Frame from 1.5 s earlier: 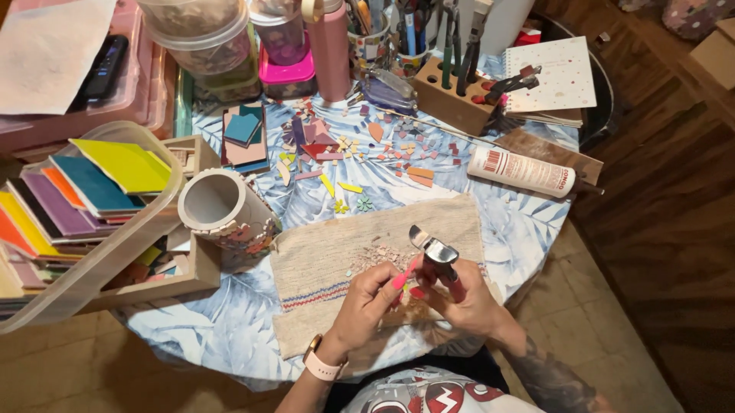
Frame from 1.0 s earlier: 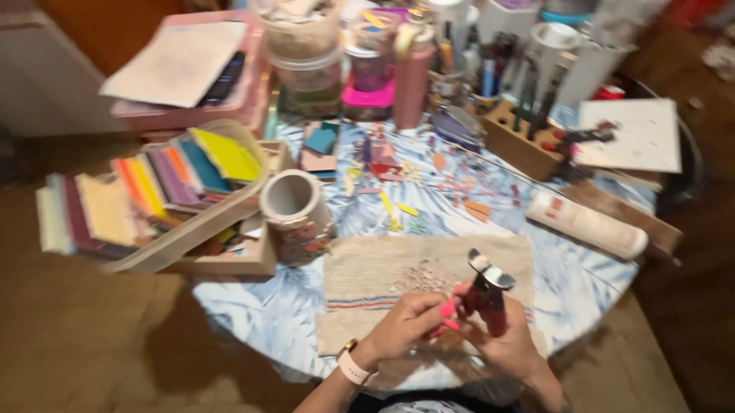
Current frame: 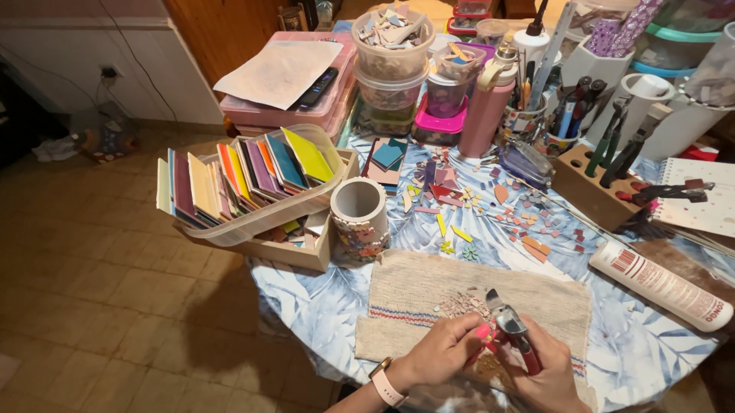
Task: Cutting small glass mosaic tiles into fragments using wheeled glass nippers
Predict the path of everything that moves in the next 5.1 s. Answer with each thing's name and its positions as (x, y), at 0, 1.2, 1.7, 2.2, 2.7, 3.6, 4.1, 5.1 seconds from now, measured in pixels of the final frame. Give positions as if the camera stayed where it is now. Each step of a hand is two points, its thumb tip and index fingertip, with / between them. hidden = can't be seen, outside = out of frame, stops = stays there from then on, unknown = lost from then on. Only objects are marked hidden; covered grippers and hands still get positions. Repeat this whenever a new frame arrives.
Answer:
red-handled tile nippers: (513, 329) (505, 325) (507, 326) (510, 328) (510, 330) (512, 331) (514, 334) (573, 323)
small yellow-green tile fragment: (491, 343) hidden hidden (467, 313) hidden hidden hidden hidden
left hand: (488, 330)/(473, 349) (464, 302)/(457, 323) (465, 305)/(462, 324) (463, 307)/(458, 329) (467, 313)/(463, 331) (467, 313)/(461, 333) (470, 316)/(466, 336) (480, 316)/(477, 337)
right hand: (494, 347)/(498, 326) (530, 346)/(517, 322) (529, 345)/(517, 323) (530, 345)/(519, 328) (530, 346)/(523, 335) (532, 349)/(522, 333) (539, 354)/(530, 343) (566, 354)/(598, 324)

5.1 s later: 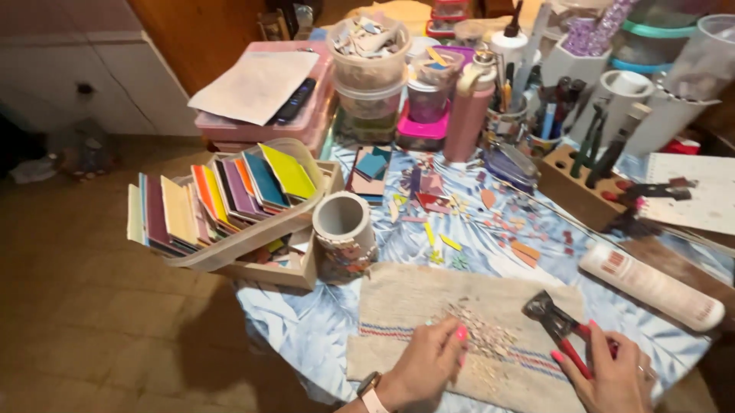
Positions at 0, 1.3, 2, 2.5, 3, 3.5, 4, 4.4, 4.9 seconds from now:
red-handled tile nippers: (560, 327) (528, 306) stops
left hand: (465, 330)/(463, 352) (425, 269)/(425, 258) (425, 269)/(422, 256) (425, 266)/(421, 254) (422, 262)/(419, 251) (423, 267)/(420, 252) (421, 262)/(419, 248) (422, 271)/(428, 251) (424, 268)/(418, 246)
right hand: (556, 359)/(586, 326) (452, 253)/(447, 243) (443, 247)/(439, 245) (448, 242)/(441, 238) (443, 248)/(440, 243) (444, 251)/(441, 245) (442, 249)/(438, 243) (436, 253)/(433, 247) (436, 255)/(433, 249)

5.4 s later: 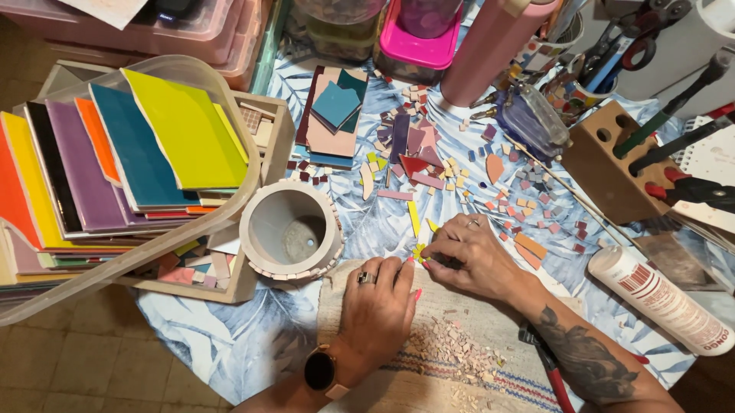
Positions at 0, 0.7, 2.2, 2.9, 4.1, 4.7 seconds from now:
right hand: (426, 265)/(425, 253) (432, 268)/(430, 249) (430, 267)/(432, 252) (433, 256)/(434, 241) (429, 264)/(427, 250) (432, 265)/(427, 251)

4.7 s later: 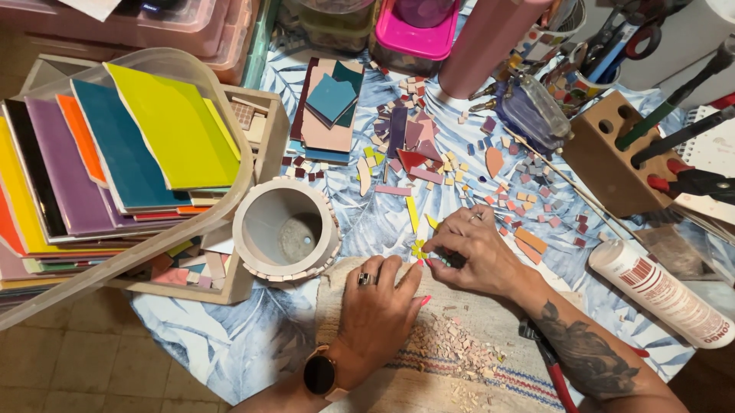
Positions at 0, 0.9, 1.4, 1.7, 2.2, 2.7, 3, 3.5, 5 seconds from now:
red-handled tile nippers: (546, 351) (546, 351) (546, 351) (546, 351) (546, 351) (548, 325) (546, 322) (686, 366) (572, 315)
left hand: (424, 301)/(417, 266) (403, 292)/(389, 298) (399, 290)/(386, 293) (398, 289)/(386, 292) (405, 298)/(392, 293) (448, 345)/(445, 332) (466, 319)/(457, 312) (414, 385)/(406, 377) outside/(503, 407)
right hand: (430, 262)/(425, 248) (468, 304)/(460, 289) (430, 268)/(426, 255) (430, 266)/(427, 255) (515, 346)/(526, 339) (559, 391)/(579, 384) (562, 388)/(578, 401) outside (634, 405)/(622, 399)

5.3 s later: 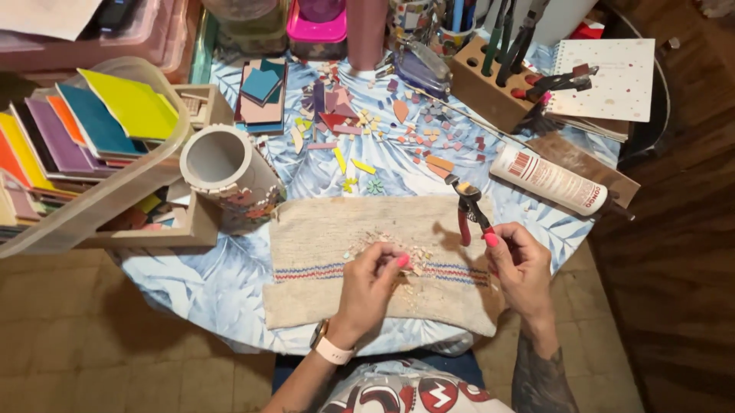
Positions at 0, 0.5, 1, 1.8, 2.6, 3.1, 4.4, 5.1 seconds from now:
red-handled tile nippers: (471, 212) (482, 209) (483, 207) (468, 208) (455, 245) (419, 269) (427, 275) (426, 272)
small yellow-green tile fragment: hidden hidden (384, 258) (369, 252) (375, 256) (380, 259) hidden (386, 263)
left hand: (408, 260)/(407, 259) (420, 262)/(416, 260) (386, 264)/(389, 251) (366, 258)/(382, 257) (369, 245)/(379, 212) (372, 255)/(366, 249) (383, 259)/(375, 276) (380, 257)/(371, 276)
right hand: (490, 235)/(484, 240) (497, 237)/(491, 243) (496, 238)/(494, 245) (489, 232)/(492, 240) (476, 271)/(462, 241) (445, 283)/(444, 272) (458, 292)/(454, 281) (452, 285)/(448, 272)

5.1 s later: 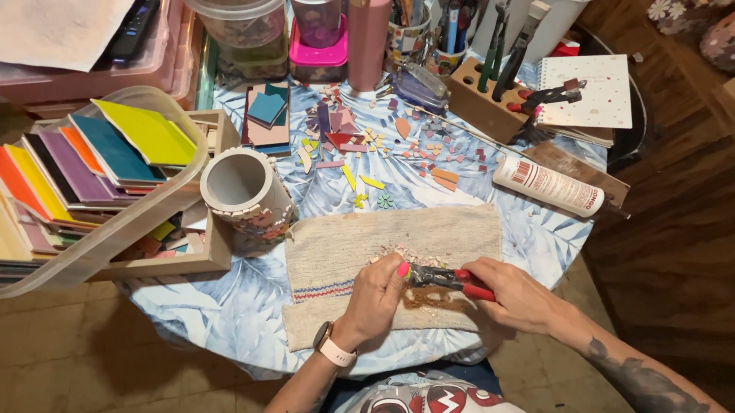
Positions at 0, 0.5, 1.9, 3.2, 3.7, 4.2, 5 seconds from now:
red-handled tile nippers: (448, 279) (449, 281) (443, 310) (455, 308) (453, 308) (453, 310) (462, 310)
small yellow-green tile fragment: (408, 273) (411, 273) (401, 288) (414, 297) (414, 293) (414, 298) (423, 298)
left hand: (403, 267)/(393, 287) (407, 268)/(398, 288) (394, 290)/(390, 302) (408, 295)/(400, 309) (407, 288)/(401, 306) (407, 292)/(397, 312) (420, 293)/(410, 305)
right hand: (469, 290)/(463, 278) (466, 294)/(459, 279) (464, 333)/(446, 309) (475, 324)/(461, 301) (479, 323)/(462, 305) (483, 326)/(466, 314) (483, 323)/(467, 304)

